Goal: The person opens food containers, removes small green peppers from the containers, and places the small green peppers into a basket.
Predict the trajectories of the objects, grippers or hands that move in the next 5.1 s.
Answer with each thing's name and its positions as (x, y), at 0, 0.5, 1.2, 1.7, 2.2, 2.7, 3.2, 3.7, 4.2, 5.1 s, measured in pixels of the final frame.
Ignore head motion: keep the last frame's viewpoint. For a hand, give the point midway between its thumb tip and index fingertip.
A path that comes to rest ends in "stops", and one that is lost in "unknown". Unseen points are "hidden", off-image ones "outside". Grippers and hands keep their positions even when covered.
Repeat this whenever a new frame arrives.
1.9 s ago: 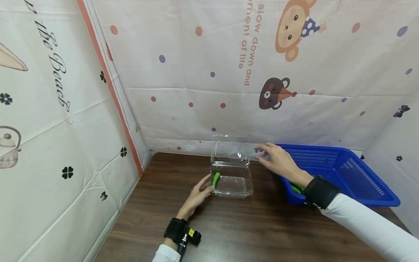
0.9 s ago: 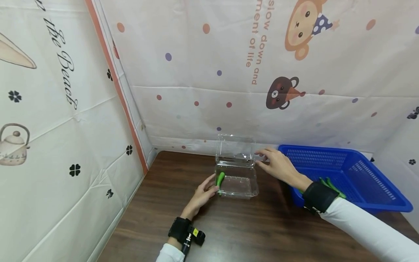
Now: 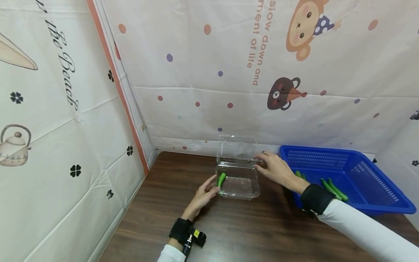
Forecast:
small green pepper: (221, 179) (221, 179) (221, 179) (221, 179) (221, 179) (221, 179) (221, 179) (221, 179) (220, 185) (226, 189)
right hand: (256, 164) (252, 163) (245, 166) (238, 171) (233, 175) (229, 178) (225, 183) (224, 185) (222, 185) (228, 190)

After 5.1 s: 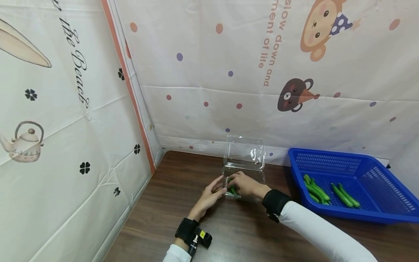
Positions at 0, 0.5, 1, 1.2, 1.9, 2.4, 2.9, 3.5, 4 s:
small green pepper: (233, 191) (236, 188) (238, 189) (239, 188) (244, 179) (249, 171) (259, 161) (276, 148) (284, 142)
right hand: (235, 191) (236, 192) (238, 192) (240, 192) (246, 183) (250, 176) (260, 164) (276, 150) (283, 142)

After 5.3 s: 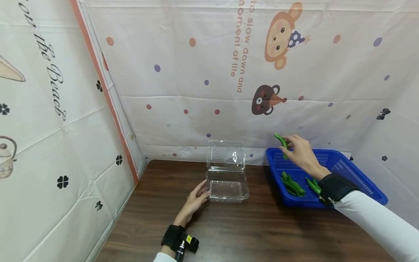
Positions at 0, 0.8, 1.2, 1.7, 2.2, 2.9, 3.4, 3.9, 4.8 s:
small green pepper: (283, 143) (292, 151) (294, 162) (295, 171) (288, 175) (286, 181) stops
right hand: (284, 143) (292, 151) (294, 164) (295, 173) (289, 179) (287, 182) (288, 183) (290, 183) (292, 177)

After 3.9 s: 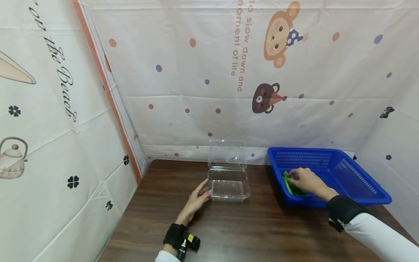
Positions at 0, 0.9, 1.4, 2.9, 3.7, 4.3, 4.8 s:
clear plastic clamshell container: (228, 177) (228, 177) (229, 179) (232, 182) (233, 188) stops
left hand: (211, 186) (211, 185) (211, 186) (215, 188) (214, 190) (213, 188) (203, 189)
right hand: (291, 181) (293, 175) (286, 165) (280, 177) unknown

